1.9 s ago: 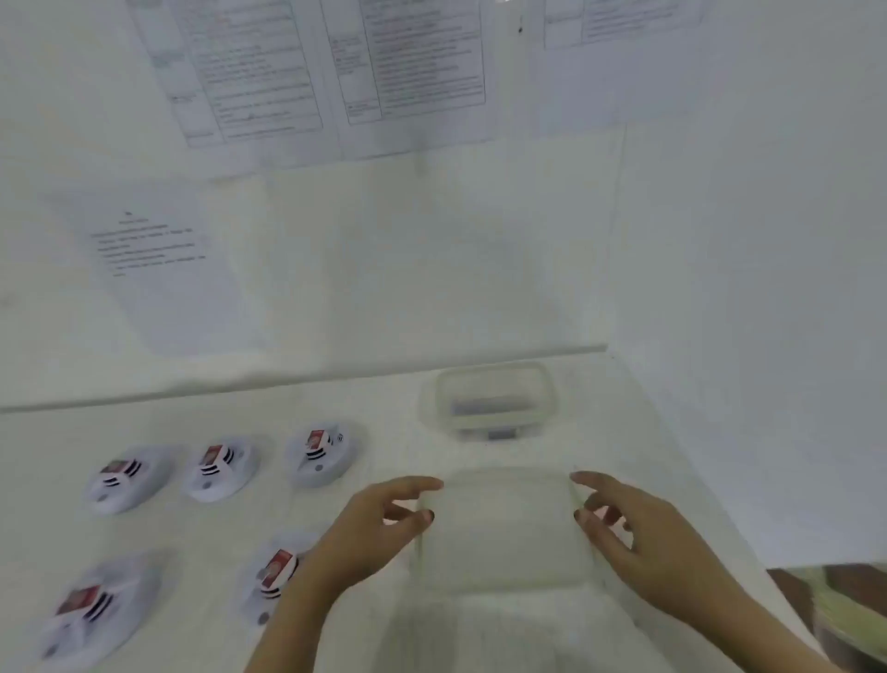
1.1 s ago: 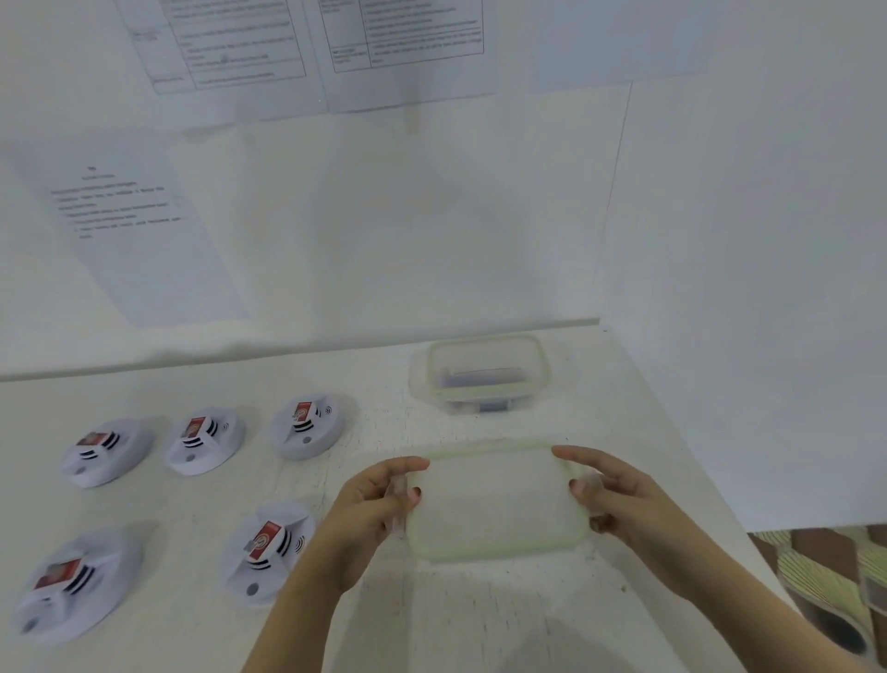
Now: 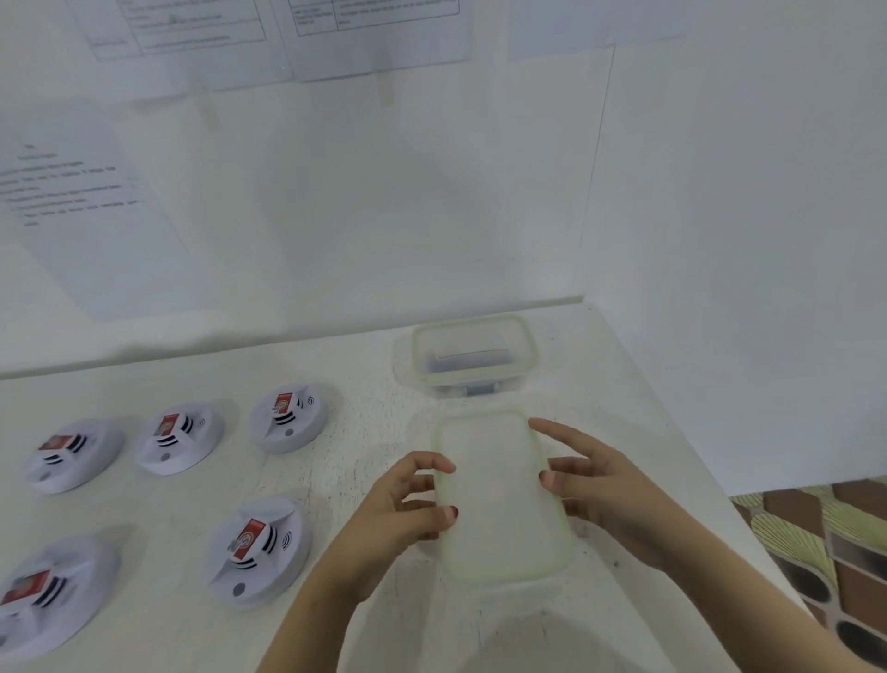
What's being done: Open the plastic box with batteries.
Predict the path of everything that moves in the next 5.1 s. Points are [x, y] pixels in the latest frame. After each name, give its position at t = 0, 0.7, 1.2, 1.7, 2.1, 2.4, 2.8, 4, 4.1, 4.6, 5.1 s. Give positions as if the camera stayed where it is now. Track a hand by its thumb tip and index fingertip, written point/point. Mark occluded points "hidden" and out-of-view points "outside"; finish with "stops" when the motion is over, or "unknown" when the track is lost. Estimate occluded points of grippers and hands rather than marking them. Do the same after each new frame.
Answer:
large clear lid with green seal: [499, 494] [497, 498] [495, 498] [496, 508] [489, 485] [478, 402] [463, 289] [453, 323] stops
small clear lid with green seal: [473, 348] [473, 348] [473, 348] [473, 348] [473, 348] [473, 348] [473, 348] [477, 372] [478, 378] stops
small clear box of batteries: [473, 366] [473, 366] [473, 366] [473, 366] [473, 366] [473, 366] [473, 366] [474, 378] [475, 385] stops
left hand: [457, 522]/[458, 478] [455, 516]/[437, 478] [450, 517]/[445, 473] [456, 466]/[456, 422] [408, 494]/[409, 458] [357, 446]/[395, 380] [384, 296]/[397, 310] [412, 390]/[414, 368] [411, 397]/[415, 374] [416, 396]/[421, 370] [451, 397]/[430, 376]
right hand: [537, 478]/[525, 423] [540, 491]/[526, 435] [534, 486]/[526, 444] [541, 460]/[538, 431] [584, 462]/[555, 456] [586, 413]/[562, 376] [541, 284]/[537, 290] [526, 357]/[529, 334] [527, 364]/[529, 343] [529, 364]/[526, 346] [516, 371]/[535, 337]

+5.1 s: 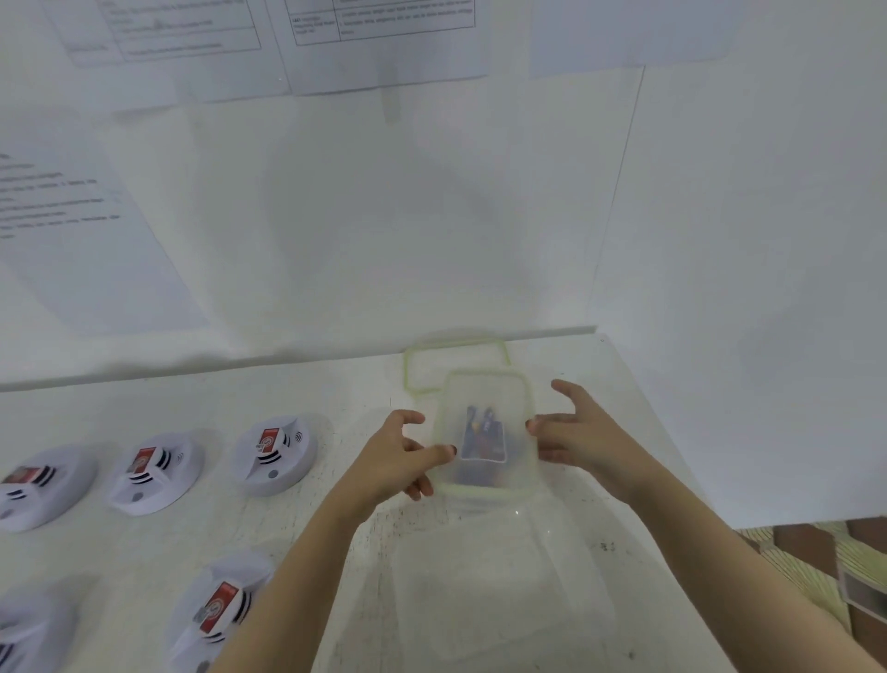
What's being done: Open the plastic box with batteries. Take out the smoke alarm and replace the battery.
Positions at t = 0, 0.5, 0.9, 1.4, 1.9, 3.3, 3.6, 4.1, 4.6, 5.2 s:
small clear lid with green seal: [484, 430] [490, 438] [488, 434] [491, 419] [497, 335] [453, 361] stops
left hand: [451, 447]/[429, 419] [459, 458]/[453, 400] [458, 456]/[445, 405] [422, 401]/[420, 367] [401, 303]/[428, 301] [445, 458]/[454, 444] [437, 455]/[454, 440] [415, 415]/[429, 423] [398, 518]/[400, 497] [327, 589]/[330, 567]
right hand: [524, 421]/[546, 380] [526, 437]/[521, 388] [524, 428]/[514, 395] [530, 411]/[525, 364] [511, 347]/[482, 292] [532, 385]/[505, 380] [554, 404]/[532, 406] [551, 463]/[537, 465] [567, 517]/[568, 480] [530, 566]/[519, 500]

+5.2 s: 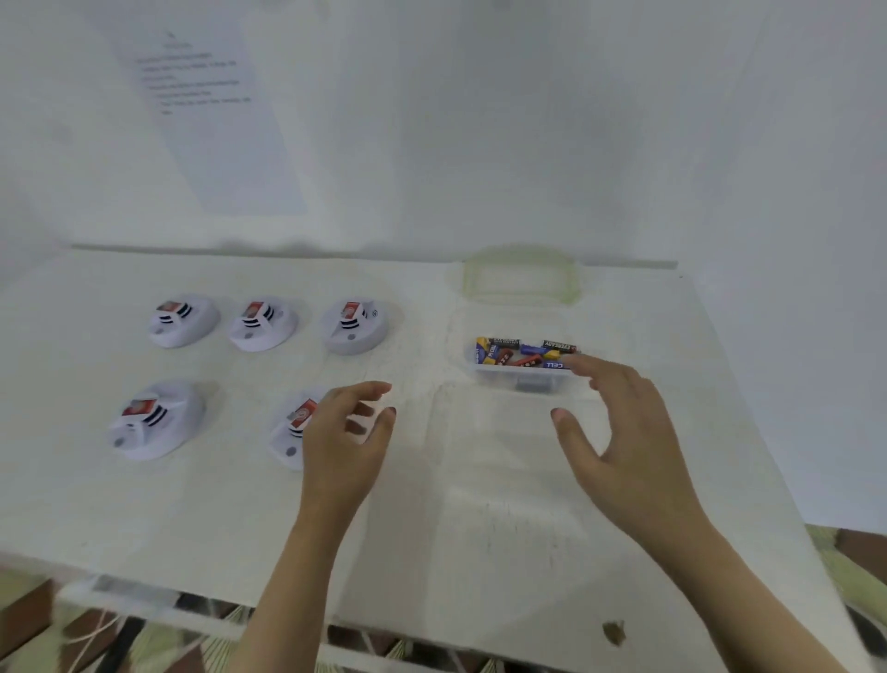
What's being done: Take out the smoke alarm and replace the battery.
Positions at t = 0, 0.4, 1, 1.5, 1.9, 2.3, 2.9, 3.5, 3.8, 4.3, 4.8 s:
white round smoke alarm: [299, 426] [310, 426] [300, 417] [308, 411] [311, 406] [314, 407] [312, 418] [298, 390] [278, 373] [314, 397] [372, 407]
white alarm mounting plate: hidden hidden [296, 408] [303, 403] [306, 398] [311, 400] [310, 414] [329, 408] [335, 451] [339, 466] [339, 466]
blue and yellow battery: hidden hidden hidden hidden hidden hidden hidden [300, 374] [272, 366] [316, 393] [373, 397]
red battery: hidden hidden hidden hidden hidden hidden hidden [287, 385] [262, 366] [299, 389] [364, 399]
left hand: [386, 411]/[391, 389] [313, 456]/[309, 380] [256, 441]/[295, 369] [261, 459]/[301, 369] [268, 444]/[301, 362] [283, 456]/[295, 356] [278, 465]/[301, 369] [270, 442]/[279, 350] [246, 417]/[257, 331] [279, 455]/[294, 344] [344, 457]/[362, 352]
right hand: [558, 409]/[560, 358] [339, 468]/[331, 418] [249, 472]/[308, 357] [245, 458]/[311, 359] [253, 445]/[309, 359] [282, 427]/[300, 365] [286, 441]/[284, 374] [297, 437]/[311, 381] [309, 462]/[317, 400] [331, 401]/[322, 356] [365, 397]/[365, 371]

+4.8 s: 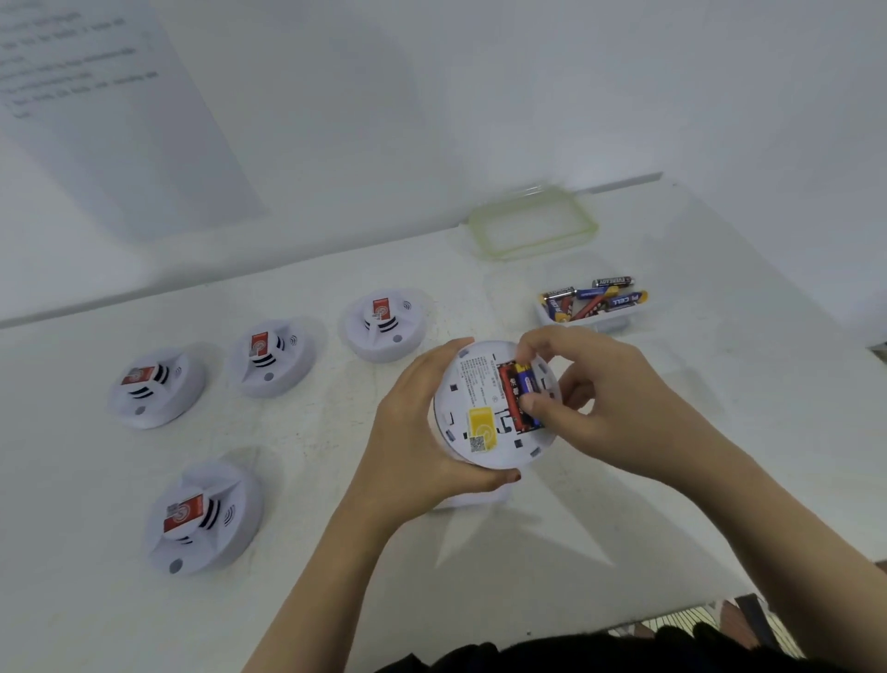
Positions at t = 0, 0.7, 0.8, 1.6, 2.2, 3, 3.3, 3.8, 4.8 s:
white round smoke alarm: [496, 404] [582, 344] [596, 343] [607, 329] [625, 340] [621, 332] [630, 342] [623, 330] [631, 340]
blue and yellow battery: [528, 391] [618, 333] [629, 332] [651, 318] [662, 334] [662, 316] [674, 330] [667, 313] [667, 335]
red battery: [511, 397] [600, 337] [614, 337] [624, 324] [642, 336] [636, 325] [646, 336] [637, 323] [643, 337]
left hand: [521, 469]/[479, 346] [614, 406]/[561, 283] [629, 407]/[573, 283] [631, 388]/[573, 281] [640, 398]/[611, 289] [646, 388]/[587, 284] [647, 399]/[610, 291] [643, 388]/[586, 284] [662, 392]/[607, 286]
right hand: [519, 395]/[516, 365] [622, 322]/[598, 302] [627, 319]/[611, 306] [662, 340]/[633, 281] [683, 362]/[645, 316] [659, 323]/[659, 291] [668, 324]/[668, 307] [678, 327]/[654, 282] [664, 307]/[663, 312]

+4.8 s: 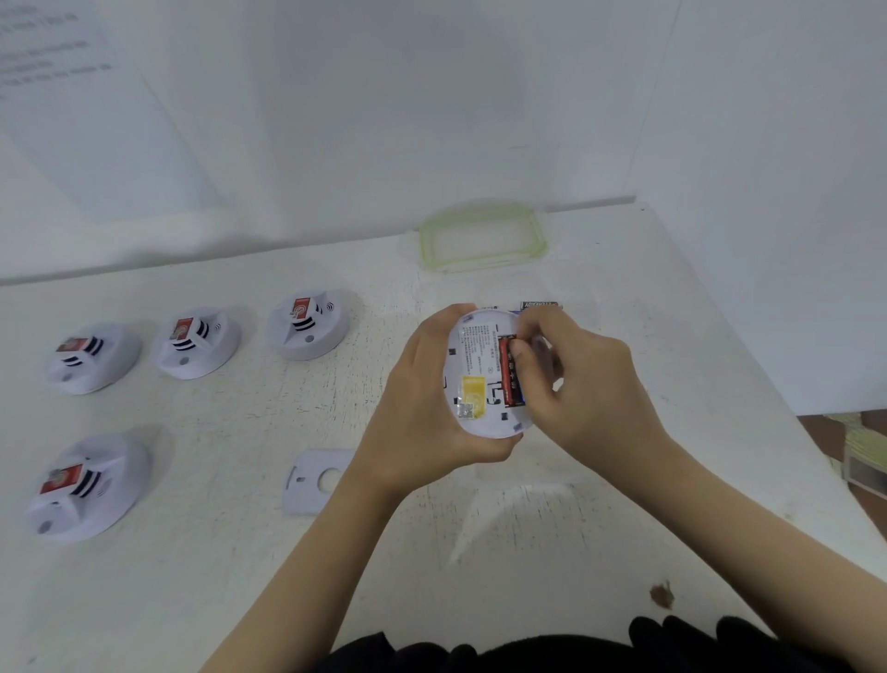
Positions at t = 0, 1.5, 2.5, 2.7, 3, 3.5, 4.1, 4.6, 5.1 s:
white round smoke alarm: [493, 372] [499, 372] [460, 353] [472, 367] [491, 386] [494, 388] [456, 351] [450, 308] [463, 294]
blue and yellow battery: [520, 372] [527, 374] [547, 406] [481, 432] stops
red battery: [506, 370] [514, 370] [469, 348] [484, 363] [505, 384] [510, 386] [543, 386] [555, 429] [555, 429]
left hand: [518, 431]/[476, 314] [522, 424]/[480, 313] [495, 406]/[434, 297] [502, 425]/[450, 311] [514, 446]/[478, 320] [521, 443]/[488, 326] [490, 406]/[433, 299] [482, 362]/[428, 263] [485, 342]/[452, 255]
right hand: [518, 343]/[520, 347] [525, 338]/[529, 339] [539, 398]/[549, 382] [541, 393]/[530, 357] [516, 413]/[513, 332] [526, 417]/[512, 340] [561, 375]/[537, 385] [557, 287]/[541, 298] [558, 296]/[561, 306]

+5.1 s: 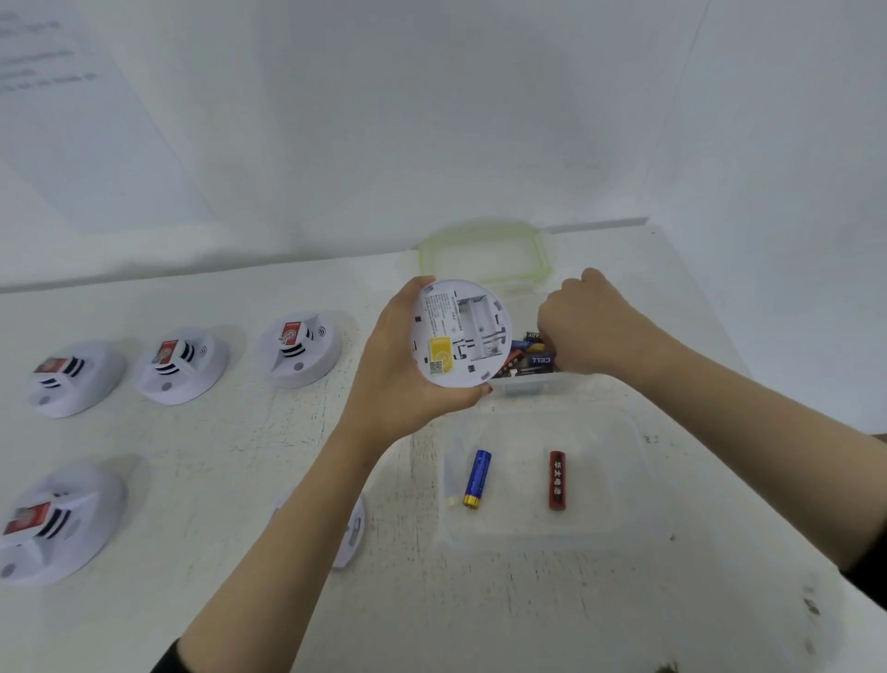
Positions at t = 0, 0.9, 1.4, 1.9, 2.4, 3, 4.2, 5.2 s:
white round smoke alarm: [460, 333] [473, 334] [478, 325] [467, 321] [450, 336] [438, 350] [351, 470] [161, 506]
white alarm mounting plate: [344, 530] [344, 530] [344, 530] [344, 530] [344, 530] [344, 530] hidden [290, 537]
blue and yellow battery: [541, 359] [498, 315] [505, 323] [493, 318] [471, 328] [461, 344] [353, 485] [110, 527]
blue and yellow battery: hidden hidden hidden hidden [514, 344] [516, 325] [369, 457] [178, 503]
left hand: [483, 383]/[449, 293] [501, 379]/[456, 284] [508, 377]/[456, 273] [502, 366]/[449, 275] [480, 384]/[428, 285] [474, 398]/[412, 298] [398, 534]/[326, 395] [184, 573]/[151, 452]
right hand: [562, 330]/[565, 344] [499, 308]/[491, 294] [512, 304]/[494, 288] [519, 314]/[488, 276] [520, 333]/[527, 332] [525, 322]/[527, 305] [384, 492]/[384, 391] [275, 562]/[307, 483]

